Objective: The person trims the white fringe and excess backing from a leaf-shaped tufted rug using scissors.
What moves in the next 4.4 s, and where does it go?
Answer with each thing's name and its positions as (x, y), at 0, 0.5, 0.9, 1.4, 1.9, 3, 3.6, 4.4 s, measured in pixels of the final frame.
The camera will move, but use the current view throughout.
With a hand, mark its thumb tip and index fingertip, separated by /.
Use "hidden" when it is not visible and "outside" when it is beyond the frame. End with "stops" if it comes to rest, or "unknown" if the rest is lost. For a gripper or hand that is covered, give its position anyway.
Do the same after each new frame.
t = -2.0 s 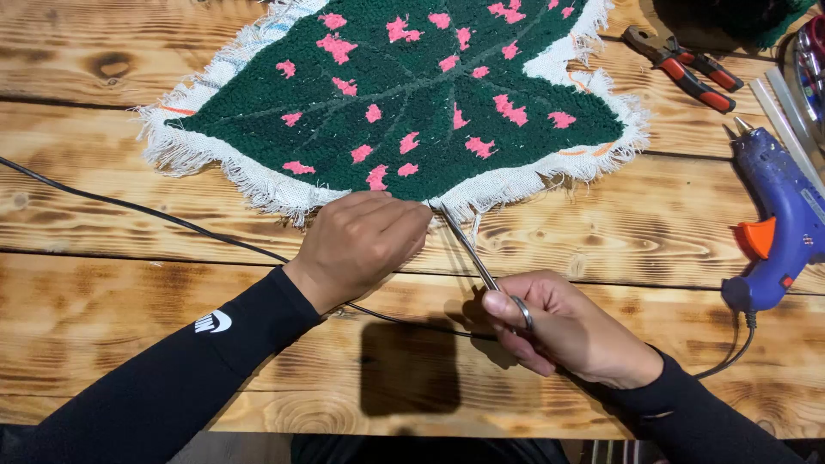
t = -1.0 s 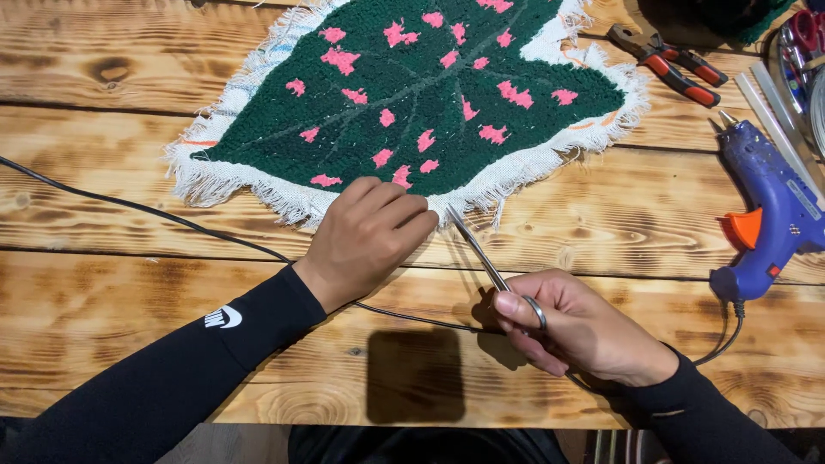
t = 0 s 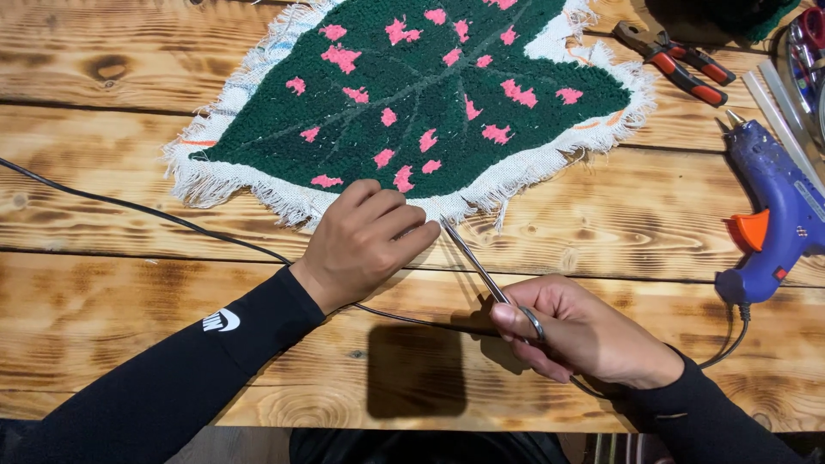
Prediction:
silver metal scissors: (494, 286) (494, 284) (496, 286) (490, 284) (483, 282) (478, 271) (476, 267) (472, 266)
right hand: (499, 307)/(524, 346) (501, 309)/(527, 345) (502, 309)/(528, 345) (494, 305)/(519, 338) (491, 309)/(514, 339) (481, 295)/(511, 329) (476, 292)/(506, 327) (472, 288)/(505, 323)

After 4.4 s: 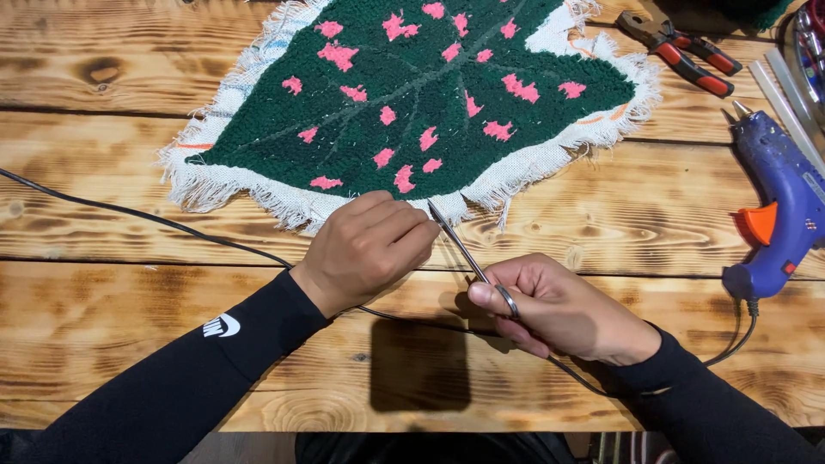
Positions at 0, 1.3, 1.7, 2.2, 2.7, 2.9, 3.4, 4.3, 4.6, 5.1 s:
silver metal scissors: (474, 264) (499, 287) (506, 277) (518, 264) (516, 269) (502, 278) (501, 295) (483, 286) (478, 291) (478, 283)
left hand: (426, 238)/(425, 231) (425, 235)/(422, 228) (419, 229)/(420, 204) (430, 201)/(422, 196) (431, 238)/(436, 198) (423, 231)/(430, 215) (422, 238)/(428, 229) (425, 241)/(434, 230) stops
right hand: (475, 287)/(508, 322) (510, 310)/(539, 345) (518, 299)/(530, 339) (533, 282)/(542, 330) (534, 286)/(542, 338) (511, 296)/(527, 342) (514, 314)/(531, 357) (484, 311)/(516, 348) (485, 322)/(494, 351) (478, 305)/(506, 341)

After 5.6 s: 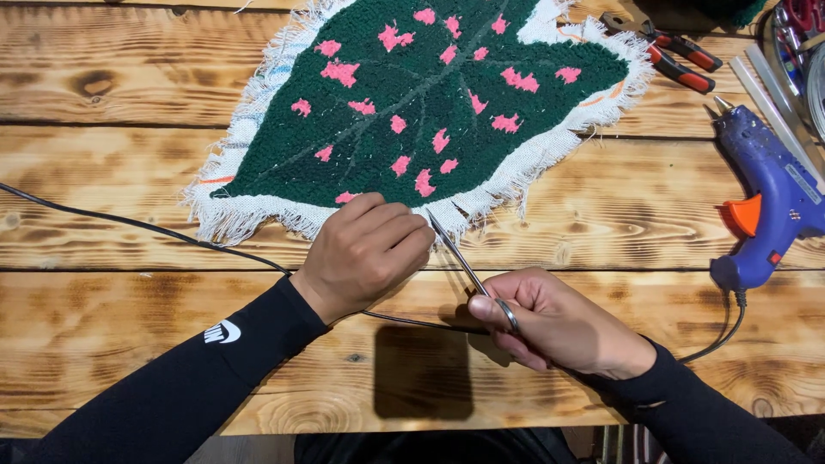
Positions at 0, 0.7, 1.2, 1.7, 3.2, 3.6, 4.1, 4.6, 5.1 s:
silver metal scissors: (473, 276) (469, 271) (470, 269) (473, 272) (470, 303) (466, 306) (460, 303) (450, 302) (452, 296)
left hand: (425, 240)/(420, 236) (423, 239)/(415, 239) (422, 240)/(411, 242) (422, 247)/(410, 241) (401, 249)/(407, 237) stops
right hand: (475, 299)/(507, 333) (472, 292)/(502, 328) (475, 289)/(507, 326) (475, 297)/(506, 331) (484, 319)/(500, 369) (478, 323)/(495, 368) (469, 323)/(488, 366) (448, 329)/(464, 366) (452, 318)/(472, 361)

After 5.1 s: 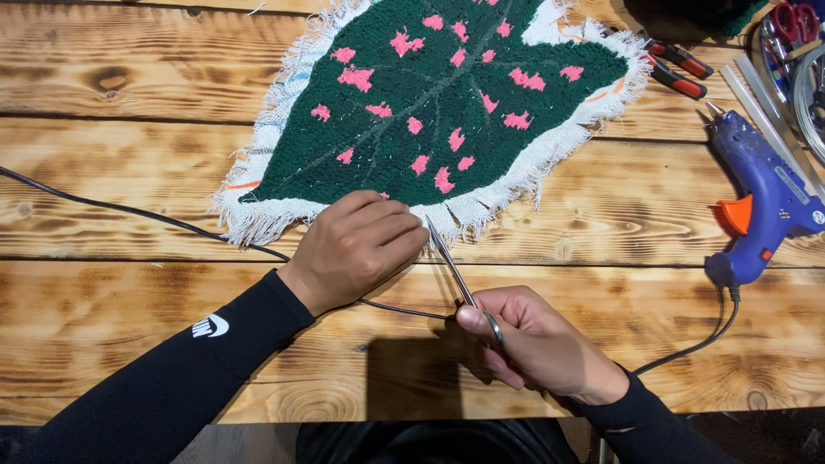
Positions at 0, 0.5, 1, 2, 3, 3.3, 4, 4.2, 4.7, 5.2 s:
silver metal scissors: (464, 286) (465, 284) (460, 279) (461, 273) (459, 271) (461, 272) (461, 287) (464, 295) (458, 307) (455, 304)
left hand: (417, 244)/(421, 232) (418, 243)/(419, 235) (417, 243)/(421, 233) (414, 242)/(414, 233) (415, 246)/(410, 233) (416, 240)/(409, 229) (401, 239)/(404, 227) (389, 247)/(391, 232) (395, 254)/(396, 242) (397, 252)/(401, 238)
right hand: (465, 307)/(484, 349) (467, 303)/(487, 345) (459, 301)/(479, 340) (462, 294)/(489, 337) (460, 291)/(492, 335) (463, 297)/(493, 336) (464, 307)/(481, 348) (471, 316)/(486, 358) (466, 330)/(486, 371) (460, 322)/(478, 368)

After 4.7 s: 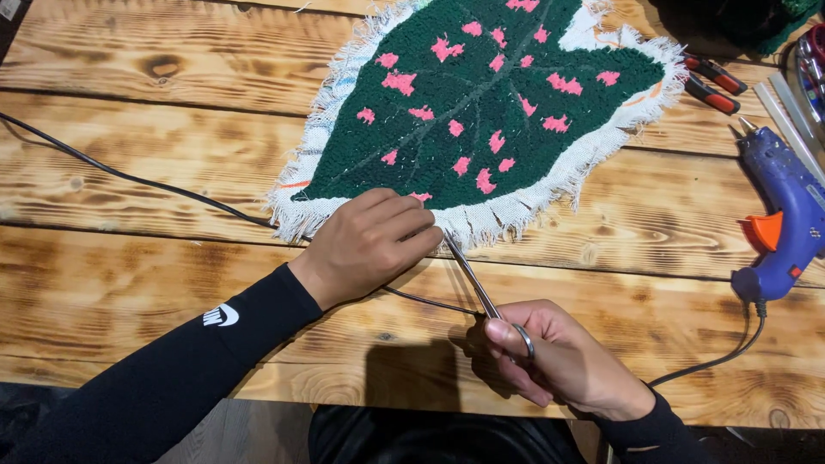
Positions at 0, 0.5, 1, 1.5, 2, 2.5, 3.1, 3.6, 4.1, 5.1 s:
silver metal scissors: (486, 299) (483, 296) (472, 296) (473, 290) (470, 286) (468, 282) (467, 282) (465, 281) (465, 280) (599, 191)
left hand: (429, 244)/(431, 232) (431, 243)/(436, 228) (427, 247)/(434, 234) (426, 243)/(433, 230) (428, 244)/(431, 232) (427, 243)/(427, 235) (427, 244)/(427, 238) (426, 242)/(423, 237) (424, 244)/(419, 239) (411, 239)/(421, 210)
right hand: (493, 322)/(510, 363) (488, 313)/(503, 359) (475, 328)/(481, 353) (479, 306)/(487, 350) (471, 308)/(483, 348) (467, 307)/(489, 347) (469, 303)/(483, 342) (466, 306)/(482, 344) (466, 304)/(485, 343) (579, 214)/(564, 234)

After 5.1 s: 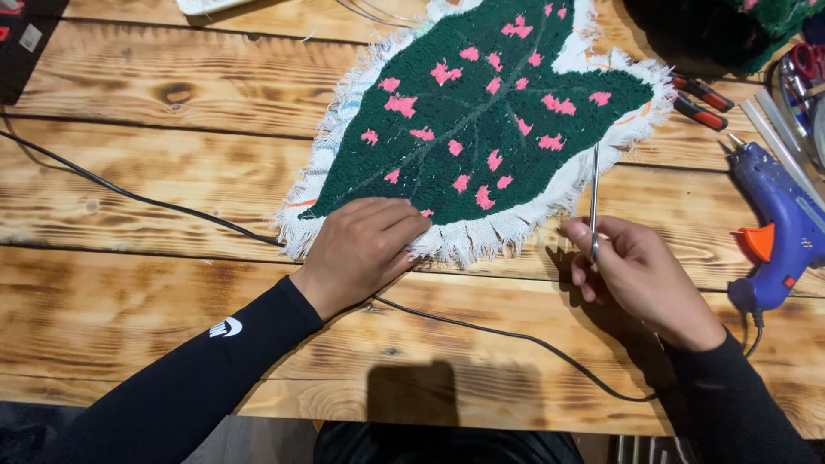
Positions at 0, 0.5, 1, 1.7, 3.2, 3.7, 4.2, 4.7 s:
green and pink leaf-shaped tufted rug: (476, 117) (470, 94) (473, 70) (472, 68) (475, 68) stops
silver metal scissors: (594, 206) (567, 140) (555, 138) (486, 209) (490, 249) (513, 263) (505, 252) (500, 250)
left hand: (415, 255)/(424, 226) (427, 221)/(433, 212) (444, 209)/(453, 184) (448, 221)/(443, 201) (438, 214)/(445, 203) (436, 211)/(441, 202) (439, 215)/(442, 206) (440, 218)/(447, 210)
right hand: (576, 228)/(562, 248) (550, 142)/(547, 166) (533, 168)/(533, 156) (483, 237)/(473, 251) (494, 266)/(504, 301) (531, 279)/(543, 319) (518, 263)/(525, 305) (512, 261)/(518, 300)

